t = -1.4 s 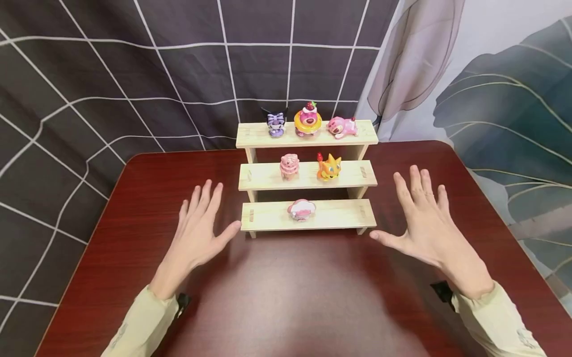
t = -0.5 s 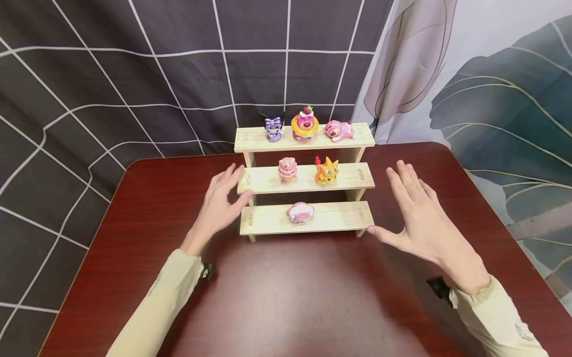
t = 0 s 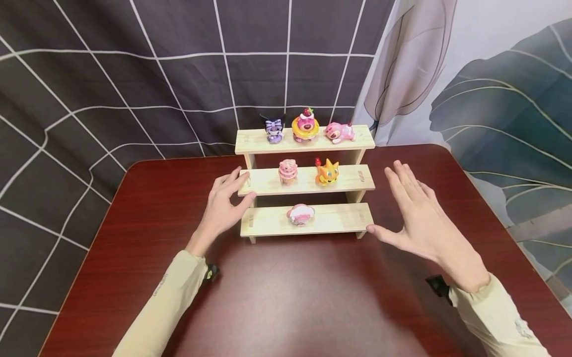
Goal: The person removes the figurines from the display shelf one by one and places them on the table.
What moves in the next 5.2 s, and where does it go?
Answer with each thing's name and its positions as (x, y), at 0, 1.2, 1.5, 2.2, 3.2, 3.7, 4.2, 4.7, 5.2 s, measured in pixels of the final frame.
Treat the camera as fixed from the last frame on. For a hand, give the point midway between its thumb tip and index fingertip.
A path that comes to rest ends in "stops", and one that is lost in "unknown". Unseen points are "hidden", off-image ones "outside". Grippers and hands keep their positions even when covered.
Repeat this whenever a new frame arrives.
right hand: (382, 198) (369, 136) (365, 132) (355, 129) (350, 131) (349, 132) (351, 133) (354, 135) (354, 139)

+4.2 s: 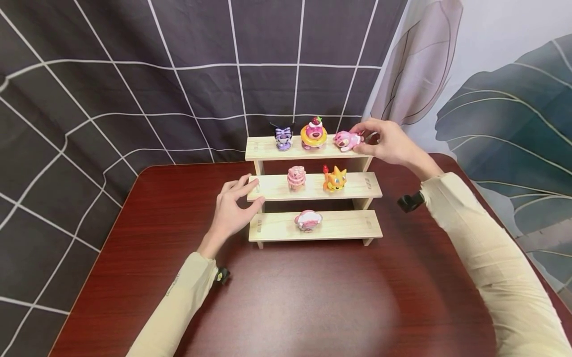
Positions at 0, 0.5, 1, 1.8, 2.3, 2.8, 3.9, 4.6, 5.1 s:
pink lying bear figurine: (349, 141) (350, 143) (350, 146) (347, 156) (340, 173) (329, 195) (315, 229) (301, 252) (288, 267)
right hand: (359, 141) (361, 142) (361, 146) (356, 157) (350, 176) (339, 197) (323, 230) (308, 254) (296, 269)

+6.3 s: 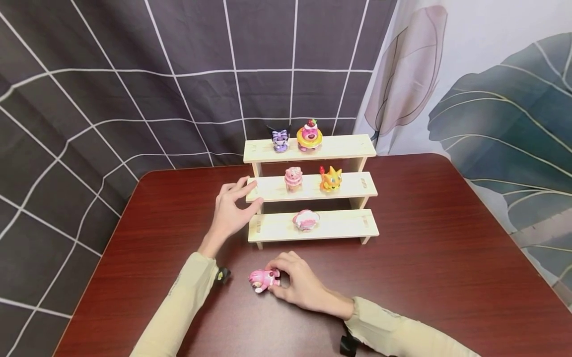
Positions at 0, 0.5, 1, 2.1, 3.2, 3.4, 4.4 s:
right hand: (271, 282) (265, 283) (263, 284) (262, 288) (310, 230) (322, 202) (333, 135)

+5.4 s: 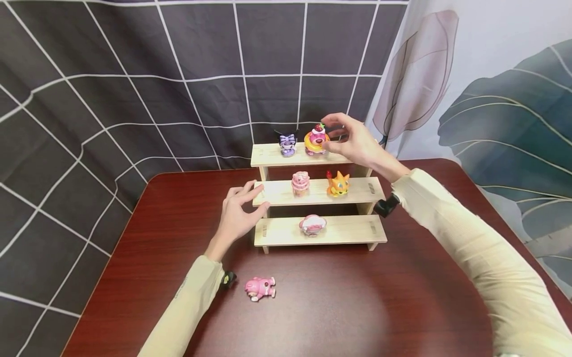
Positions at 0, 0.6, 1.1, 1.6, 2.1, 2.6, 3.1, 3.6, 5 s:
pink bear figurine with yellow ring: (316, 140) (317, 140) (317, 140) (318, 140) (317, 141) (318, 142) (322, 146) (325, 153) (324, 177)
right hand: (327, 134) (321, 136) (321, 137) (321, 137) (321, 138) (322, 139) (326, 143) (328, 151) (327, 176)

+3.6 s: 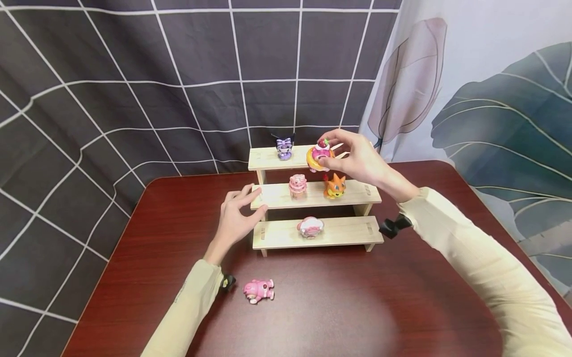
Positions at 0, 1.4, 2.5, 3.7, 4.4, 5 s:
pink bear figurine with yellow ring: (321, 156) (320, 178) (317, 202) (310, 230) (305, 245) (300, 259)
right hand: (324, 153) (323, 178) (321, 203) (313, 231) (308, 246) (304, 262)

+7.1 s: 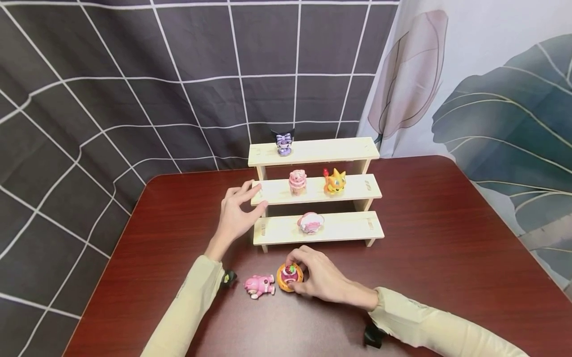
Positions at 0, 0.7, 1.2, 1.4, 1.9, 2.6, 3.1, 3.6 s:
right hand: (293, 278) (293, 279) (296, 279) (296, 280) (301, 283) (321, 246) (322, 160) (316, 143)

